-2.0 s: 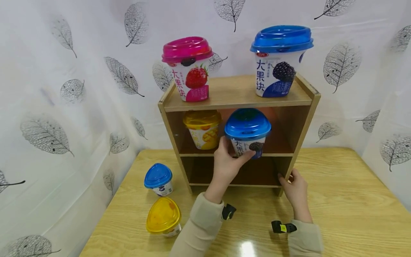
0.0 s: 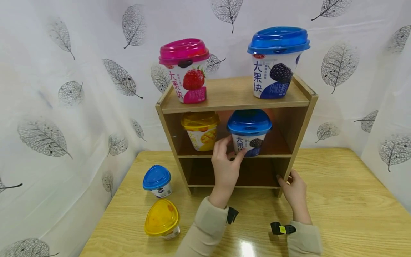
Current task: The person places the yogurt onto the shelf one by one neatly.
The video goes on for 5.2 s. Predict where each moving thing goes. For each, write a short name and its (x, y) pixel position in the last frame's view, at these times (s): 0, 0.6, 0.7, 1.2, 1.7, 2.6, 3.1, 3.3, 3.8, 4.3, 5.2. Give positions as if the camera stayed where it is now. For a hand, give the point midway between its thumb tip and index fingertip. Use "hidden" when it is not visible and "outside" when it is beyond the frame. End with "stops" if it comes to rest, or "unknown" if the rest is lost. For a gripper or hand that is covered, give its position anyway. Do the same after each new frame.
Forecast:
blue-lidded blackberry yogurt cup: (249, 133) (252, 132) (253, 132) (255, 132) (258, 132) (262, 132) (265, 131) stops
left hand: (240, 143) (245, 141) (245, 141) (248, 141) (250, 140) (253, 138) (255, 138) (256, 138) (257, 137) (252, 142) (180, 190)

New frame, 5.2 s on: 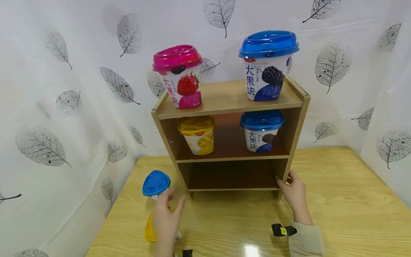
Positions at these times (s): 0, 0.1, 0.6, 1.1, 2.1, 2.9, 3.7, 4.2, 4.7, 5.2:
yellow-lidded mango yogurt cup: (161, 226) (161, 226) (165, 223) (166, 218) (171, 215) (169, 215) (173, 210) (174, 211) stops
left hand: (179, 195) (170, 200) (163, 208) (168, 206) (175, 205) (165, 210) (160, 208) (160, 206) (162, 211) (160, 211)

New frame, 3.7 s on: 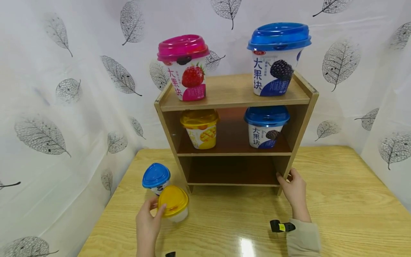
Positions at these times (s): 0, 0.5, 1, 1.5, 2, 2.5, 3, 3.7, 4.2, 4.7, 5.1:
yellow-lidded mango yogurt cup: (173, 203) (175, 205) (175, 205) (175, 208) (179, 211) (179, 212) (178, 210) stops
left hand: (160, 202) (160, 199) (162, 204) (160, 204) (160, 203) (164, 207) (165, 202) (165, 208) (172, 213) (176, 213) (177, 213)

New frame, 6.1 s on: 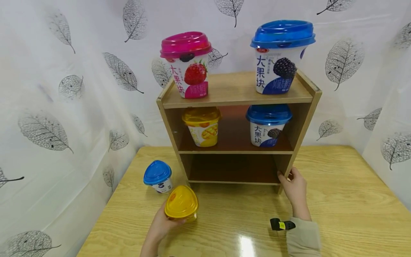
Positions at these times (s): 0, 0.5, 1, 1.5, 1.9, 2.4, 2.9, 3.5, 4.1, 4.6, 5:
yellow-lidded mango yogurt cup: (182, 203) (186, 200) (190, 198) (194, 196) (194, 195) (199, 191) (207, 186) (219, 179) (233, 172) (238, 172) (245, 171)
left hand: (180, 208) (185, 205) (191, 203) (193, 202) (194, 201) (199, 197) (207, 192) (217, 184) (232, 176) (236, 175) (241, 174)

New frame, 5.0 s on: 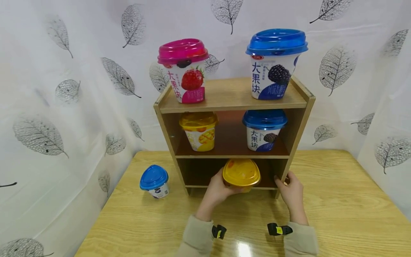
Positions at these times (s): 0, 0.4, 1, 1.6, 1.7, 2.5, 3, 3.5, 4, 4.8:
yellow-lidded mango yogurt cup: (241, 175) (246, 174) (247, 175) (251, 172) (252, 172) (259, 170) stops
left hand: (238, 178) (243, 177) (244, 176) (246, 171) (247, 171) (253, 166) (253, 167) (241, 173) (210, 183) (156, 172)

